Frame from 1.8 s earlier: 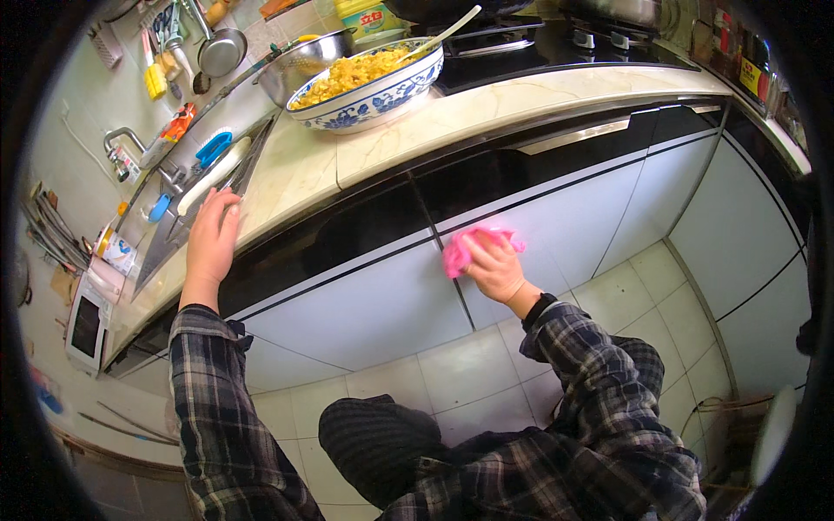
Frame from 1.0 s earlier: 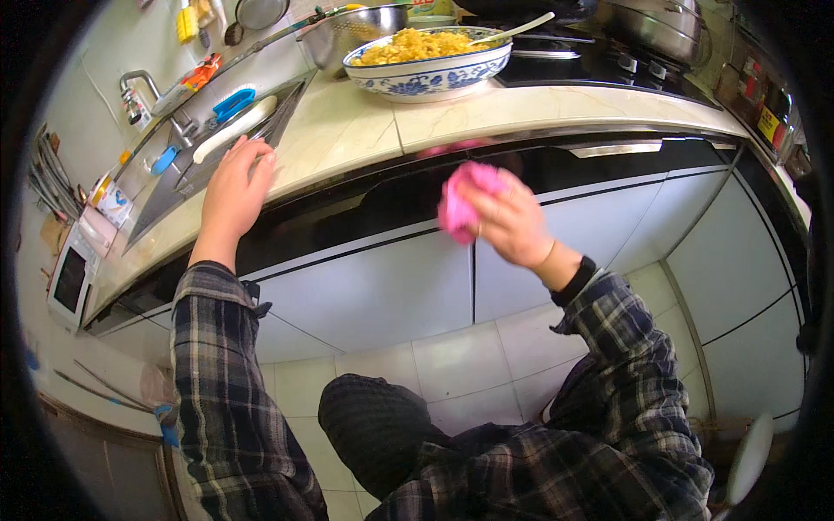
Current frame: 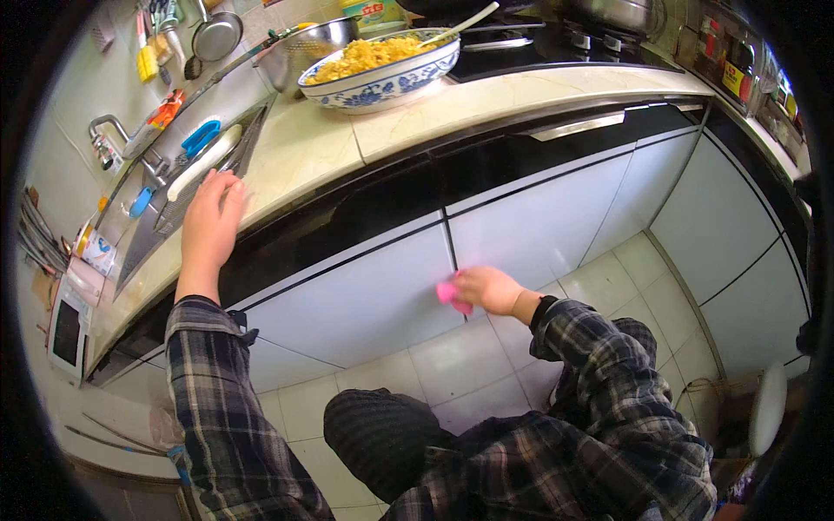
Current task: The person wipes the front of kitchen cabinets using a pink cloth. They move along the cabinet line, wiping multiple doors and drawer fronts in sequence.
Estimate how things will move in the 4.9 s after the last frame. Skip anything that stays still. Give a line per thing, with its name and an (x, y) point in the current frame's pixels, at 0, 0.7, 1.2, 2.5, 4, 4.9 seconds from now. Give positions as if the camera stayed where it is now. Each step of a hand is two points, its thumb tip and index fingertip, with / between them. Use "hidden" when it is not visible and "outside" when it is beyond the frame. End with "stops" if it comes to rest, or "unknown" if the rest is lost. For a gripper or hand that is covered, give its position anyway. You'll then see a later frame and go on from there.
pink cloth: (453, 293) (459, 262) (417, 204) (620, 167) (604, 140) (512, 171)
left hand: (237, 186)/(235, 185) (232, 185)/(231, 185) (232, 187)/(230, 188) (208, 197)/(215, 196) stops
right hand: (473, 299)/(460, 298) (469, 277)/(457, 270) (436, 233)/(419, 220) (612, 166)/(624, 158) (581, 152)/(593, 132) (517, 186)/(512, 171)

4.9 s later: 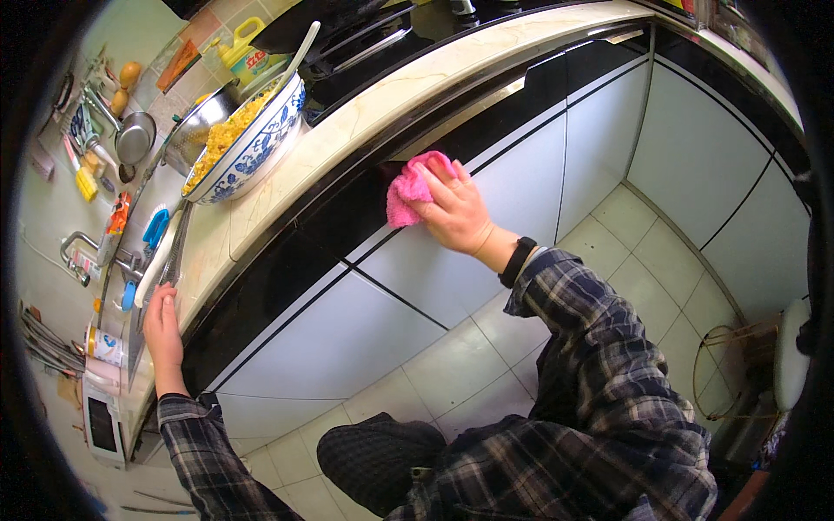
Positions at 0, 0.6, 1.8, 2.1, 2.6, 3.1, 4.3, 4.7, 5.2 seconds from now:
pink cloth: (416, 188) (526, 214) (558, 166) (548, 237) (562, 206) (532, 262) (526, 135) (389, 257) (399, 296)
left hand: (165, 297)/(171, 293) (167, 295)/(172, 290) (150, 311)/(153, 298) (148, 313)/(152, 303) (141, 317)/(146, 307) (140, 318)/(146, 310) (171, 297)/(170, 287) (175, 288)/(175, 285) (176, 286)/(177, 287)
right hand: (429, 201)/(414, 189) (518, 210)/(523, 205) (543, 182)/(552, 167) (541, 231)/(546, 226) (551, 215)/(555, 208) (537, 255)/(535, 251) (503, 152)/(505, 135) (389, 272)/(389, 270) (408, 306)/(389, 305)

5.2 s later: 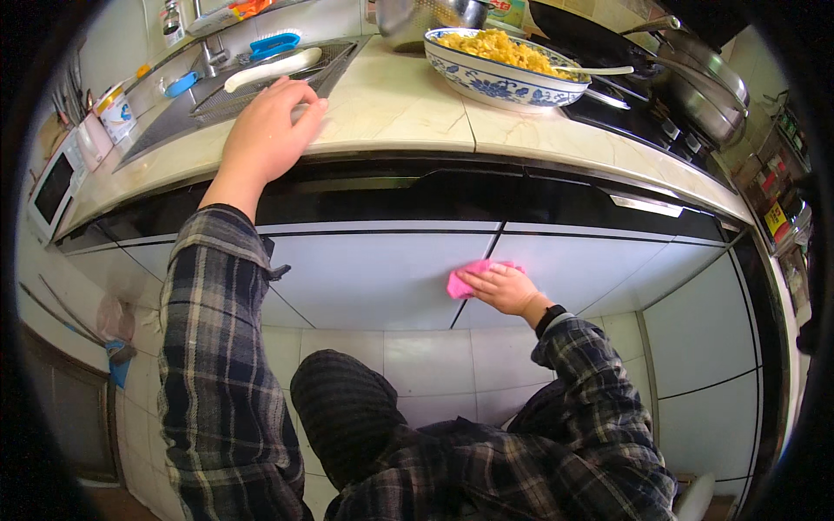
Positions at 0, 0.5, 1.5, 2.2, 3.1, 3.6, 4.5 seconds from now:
pink cloth: (477, 277) (477, 240) (636, 288) (579, 232) (504, 263) (485, 252) (649, 156)
right hand: (477, 290)/(463, 280) (472, 266)/(464, 252) (624, 289)/(634, 273) (546, 223)/(581, 207) (497, 282)/(481, 269) (484, 271)/(467, 256) (636, 168)/(642, 154)

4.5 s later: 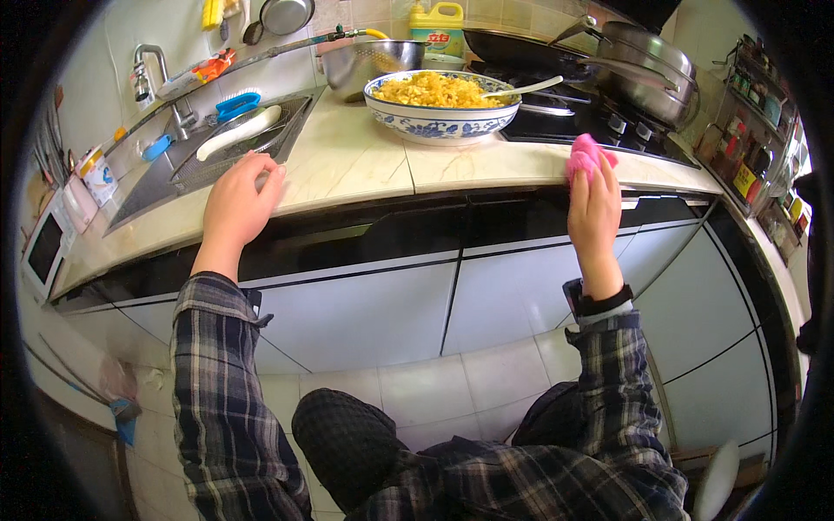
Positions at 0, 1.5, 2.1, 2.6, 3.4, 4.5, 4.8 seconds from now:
pink cloth: (589, 159) (630, 199) (635, 225) (639, 210) (565, 229) (565, 228) (600, 267)
left hand: (279, 171)/(271, 174) (268, 172)/(262, 175) (258, 174)/(258, 173) (243, 172)/(249, 170) (227, 171)/(232, 170) (229, 170)/(236, 171) (232, 172)/(239, 173)
right hand: (578, 173)/(583, 158) (620, 203)/(624, 191) (627, 227)/(641, 223) (629, 209)/(638, 202) (535, 236)/(554, 217) (539, 238)/(560, 216) (605, 263)/(615, 259)

